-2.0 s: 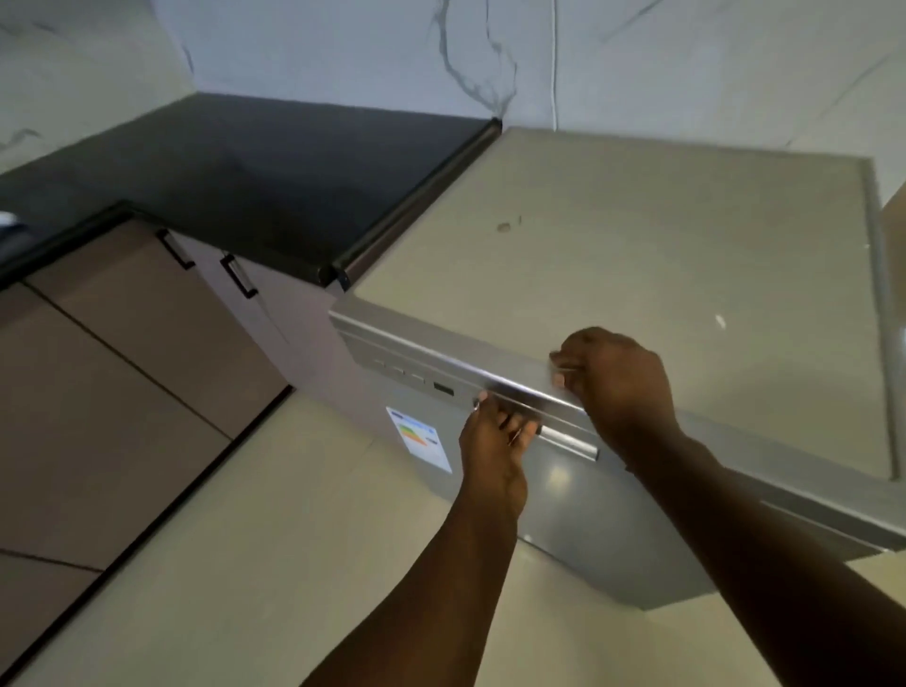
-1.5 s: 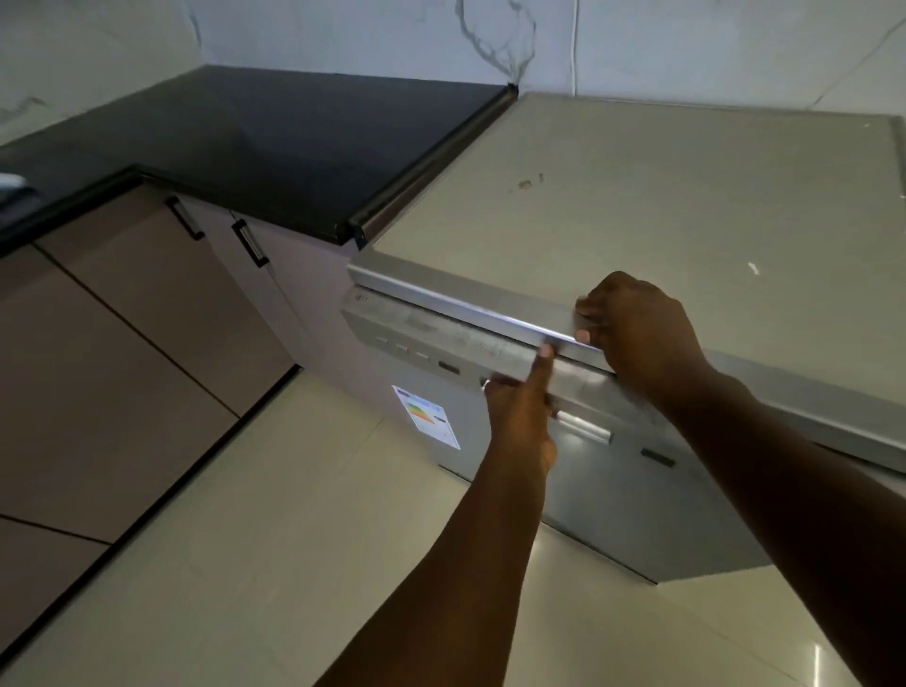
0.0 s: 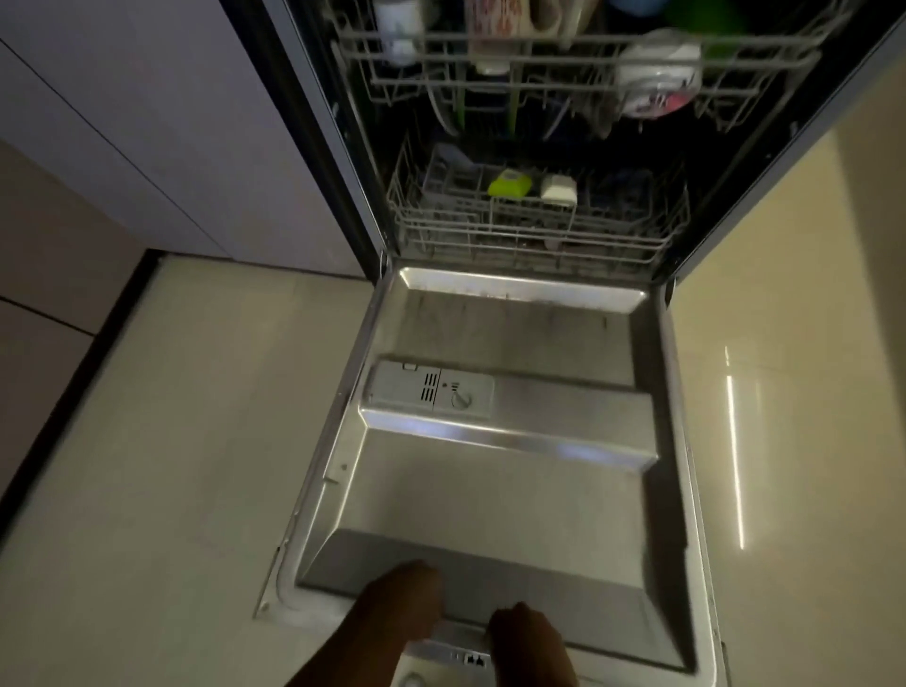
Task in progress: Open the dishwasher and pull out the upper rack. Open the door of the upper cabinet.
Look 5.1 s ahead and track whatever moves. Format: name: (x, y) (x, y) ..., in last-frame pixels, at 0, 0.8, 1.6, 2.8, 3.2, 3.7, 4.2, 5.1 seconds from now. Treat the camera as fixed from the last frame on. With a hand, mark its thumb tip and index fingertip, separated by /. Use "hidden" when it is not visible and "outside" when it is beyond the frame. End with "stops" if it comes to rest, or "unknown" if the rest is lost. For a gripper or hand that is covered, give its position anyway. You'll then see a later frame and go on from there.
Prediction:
gray wire upper dishwasher rack: (580, 35) (580, 35) outside (586, 121) (585, 148) (586, 178) (590, 186) hidden
left hand: (416, 615)/(418, 608) (422, 563)/(446, 546) (484, 97)/(505, 42) (455, 314)/(458, 320) (446, 368)/(450, 372) (441, 392)/(450, 398) (456, 413)/(452, 414) unknown
right hand: (493, 611)/(494, 603) (505, 651)/(501, 600) (677, 92)/(672, 41) (710, 418)/(692, 367) (724, 460)/(695, 424) (696, 428)/(664, 407) (688, 447)/(658, 401) unknown

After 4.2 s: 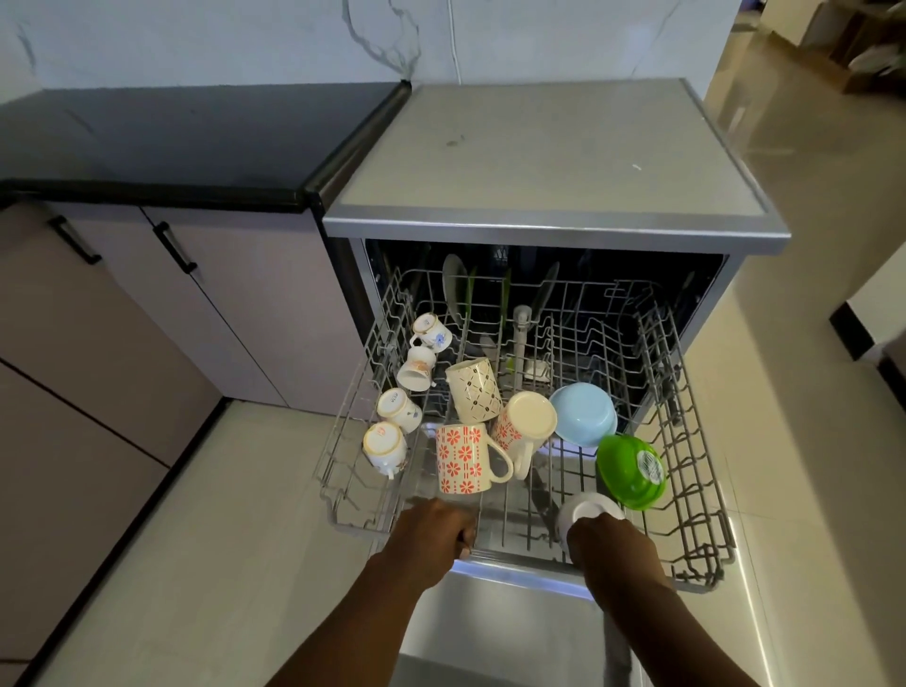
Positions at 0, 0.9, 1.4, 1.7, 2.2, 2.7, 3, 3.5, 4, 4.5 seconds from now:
right hand: (584, 552)/(573, 527) outside unknown

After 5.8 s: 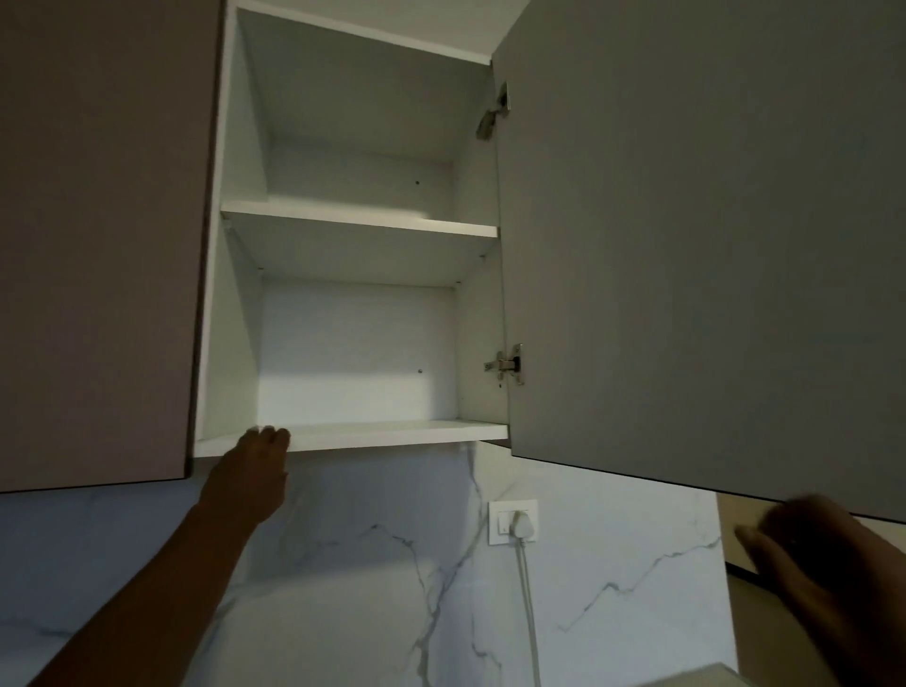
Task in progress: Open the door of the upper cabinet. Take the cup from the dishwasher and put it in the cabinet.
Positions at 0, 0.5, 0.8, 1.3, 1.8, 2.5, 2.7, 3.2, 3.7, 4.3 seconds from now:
brown cabinet door with taped drawing: hidden (649, 245) (532, 268) stops

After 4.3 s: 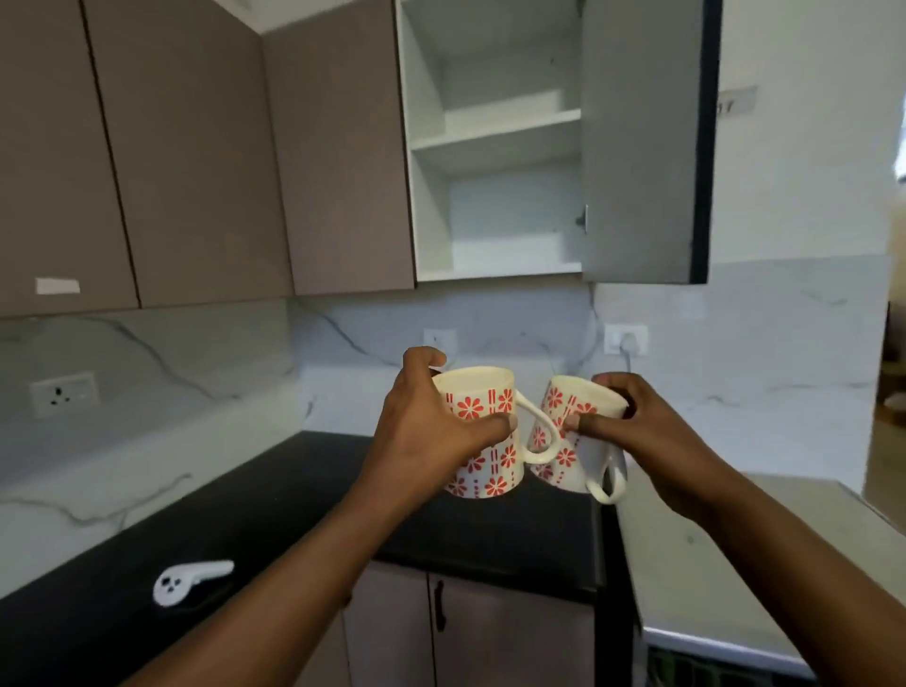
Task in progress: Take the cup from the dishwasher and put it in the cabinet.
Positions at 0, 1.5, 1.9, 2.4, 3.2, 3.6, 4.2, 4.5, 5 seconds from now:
cream mug with red flowers: (478, 432) (414, 272) (431, 268) (449, 249) (462, 257) stops
cream mug with red flowers: (578, 435) (465, 251) (467, 258) (478, 257) (485, 260) stops
left hand: (510, 420)/(451, 350) (422, 264)/(409, 251) (439, 261)/(425, 247) (461, 238)/(443, 225) (473, 248)/(456, 240) (473, 251)/(452, 240) (465, 241)/(449, 238) (454, 242)/(445, 235) (449, 299)/(445, 293)
right hand: (569, 421)/(588, 387) (458, 240)/(476, 228) (459, 250)/(473, 239) (471, 251)/(482, 249) (492, 225)/(495, 230) (493, 240)/(492, 235) (482, 243)/(484, 239) (467, 238)/(469, 234) (472, 299)/(471, 292)

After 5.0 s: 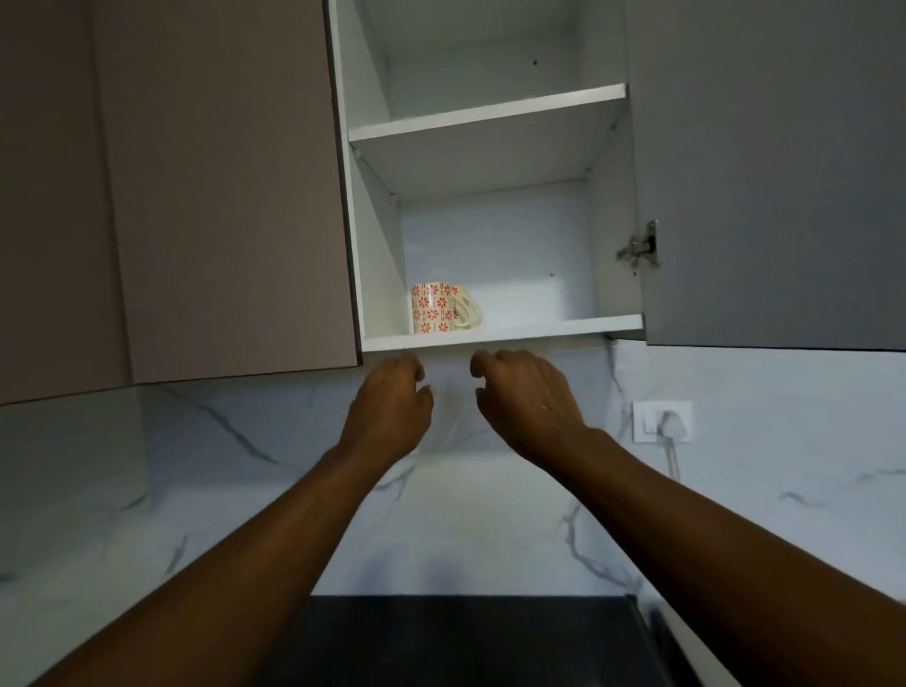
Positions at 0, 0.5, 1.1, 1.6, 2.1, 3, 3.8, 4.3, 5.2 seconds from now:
cream mug with black diamond pattern: hidden hidden outside outside outside outside hidden hidden (459, 288)
left hand: (432, 382)/(422, 370) (518, 474)/(489, 451) unknown
right hand: (483, 380)/(477, 366) (670, 484)/(639, 464) unknown

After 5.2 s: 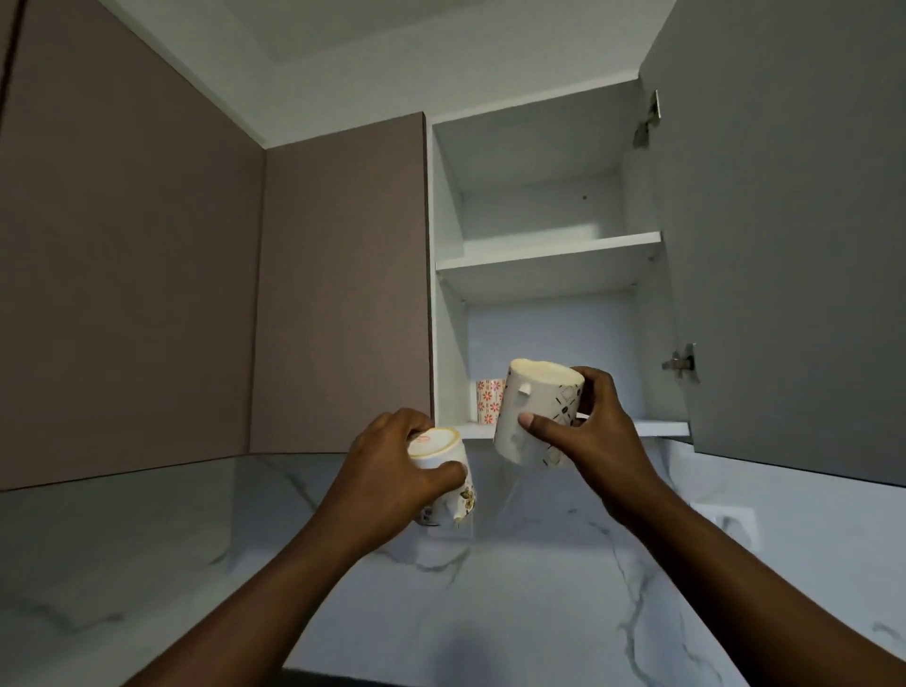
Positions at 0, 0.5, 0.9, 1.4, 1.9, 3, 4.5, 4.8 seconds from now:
cream mug with black diamond pattern: (538, 412) (490, 397) (483, 400) (480, 398) (480, 398) (480, 398) hidden hidden
small white floral cup with gold trim: (442, 476) (411, 442) (463, 410) (564, 400) (557, 410) (583, 433) hidden hidden
left hand: (461, 464)/(440, 425) (425, 438)/(413, 407) (473, 405)/(463, 383) (583, 388)/(572, 374) (578, 394)/(554, 385) (565, 529)/(560, 509) unknown
right hand: (525, 419)/(564, 374) (474, 394)/(504, 371) (471, 394)/(499, 377) (600, 358)/(610, 362) (585, 363)/(600, 353) (660, 567)/(645, 553) unknown

